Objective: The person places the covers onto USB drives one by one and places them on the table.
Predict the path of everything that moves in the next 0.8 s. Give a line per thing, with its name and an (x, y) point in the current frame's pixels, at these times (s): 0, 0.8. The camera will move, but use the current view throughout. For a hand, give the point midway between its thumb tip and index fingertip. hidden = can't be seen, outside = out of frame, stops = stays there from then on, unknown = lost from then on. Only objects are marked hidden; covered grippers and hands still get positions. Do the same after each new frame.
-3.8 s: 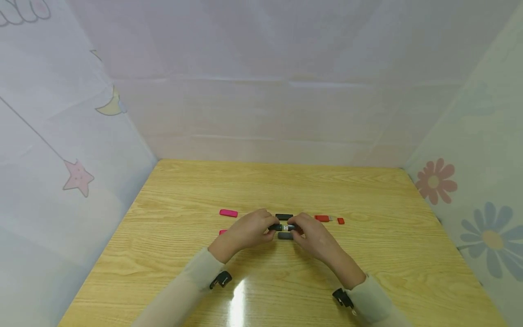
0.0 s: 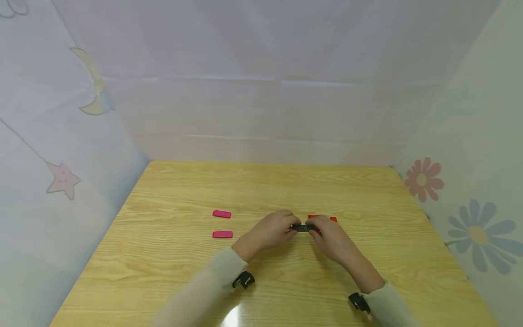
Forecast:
black USB drive: (299, 228) (320, 233)
black USB cap: (310, 227) (330, 232)
left hand: (304, 232) (324, 235)
right hand: (314, 231) (335, 235)

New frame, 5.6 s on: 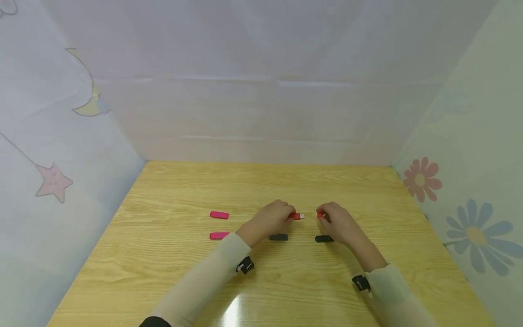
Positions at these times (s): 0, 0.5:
red USB drive: (296, 216) (283, 219)
red USB cap: (320, 214) (310, 219)
left hand: (299, 220) (287, 223)
right hand: (324, 216) (314, 220)

